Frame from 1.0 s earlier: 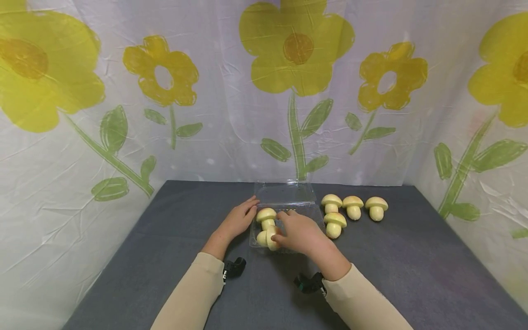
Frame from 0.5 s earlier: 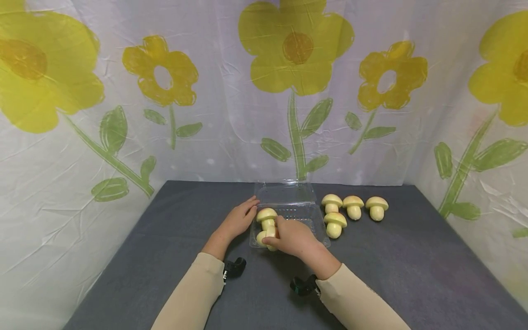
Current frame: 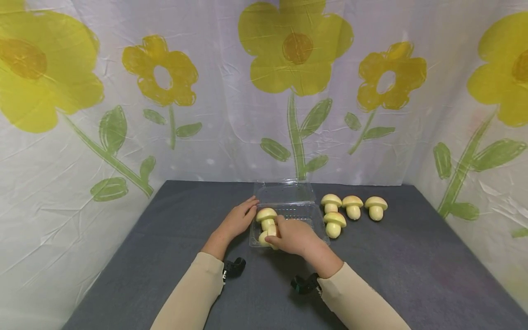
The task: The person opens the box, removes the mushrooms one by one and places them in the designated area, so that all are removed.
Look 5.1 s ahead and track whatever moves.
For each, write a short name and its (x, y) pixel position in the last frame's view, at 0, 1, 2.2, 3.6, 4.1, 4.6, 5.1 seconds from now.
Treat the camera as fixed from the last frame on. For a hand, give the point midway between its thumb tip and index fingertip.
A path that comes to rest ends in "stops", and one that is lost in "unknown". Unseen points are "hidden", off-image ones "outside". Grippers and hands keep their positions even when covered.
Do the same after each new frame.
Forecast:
cream toy mushroom with reddish cap: (270, 238) (290, 226) (333, 210) (356, 225) stops
right hand: (266, 233) (282, 221) (326, 206) (350, 218) (350, 217) (348, 208) (327, 199)

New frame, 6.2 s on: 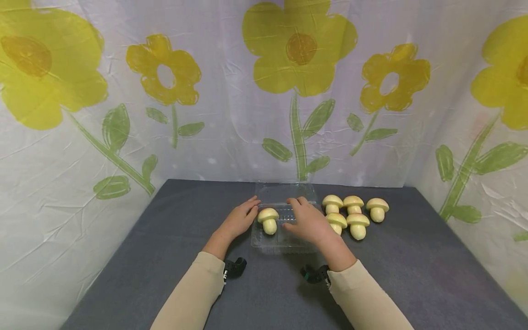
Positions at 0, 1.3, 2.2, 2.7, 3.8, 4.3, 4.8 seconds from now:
cream toy mushroom with reddish cap: (269, 220) (268, 229) (271, 228) (285, 217) (324, 203) (339, 202) (368, 204)
right hand: (280, 213) (262, 226) (265, 224) (276, 213) (315, 198) (332, 196) (361, 198)

